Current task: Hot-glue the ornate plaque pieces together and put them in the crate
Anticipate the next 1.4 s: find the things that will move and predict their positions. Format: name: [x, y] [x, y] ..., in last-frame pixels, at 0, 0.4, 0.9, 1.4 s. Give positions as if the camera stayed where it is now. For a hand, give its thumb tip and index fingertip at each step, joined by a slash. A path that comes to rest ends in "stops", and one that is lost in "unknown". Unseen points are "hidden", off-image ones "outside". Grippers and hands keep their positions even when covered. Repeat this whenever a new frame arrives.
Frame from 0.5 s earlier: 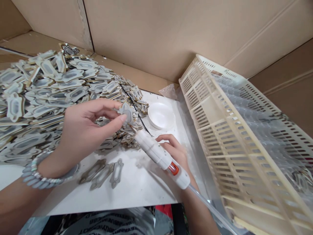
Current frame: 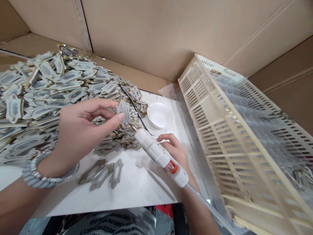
white hot glue gun: [159, 155] [172, 140] stops
left hand: [121, 115]/[118, 106] [120, 110]/[120, 104] [126, 106]/[128, 103] [105, 185]/[118, 160]
right hand: [158, 153]/[153, 155] [165, 142]/[164, 145] stops

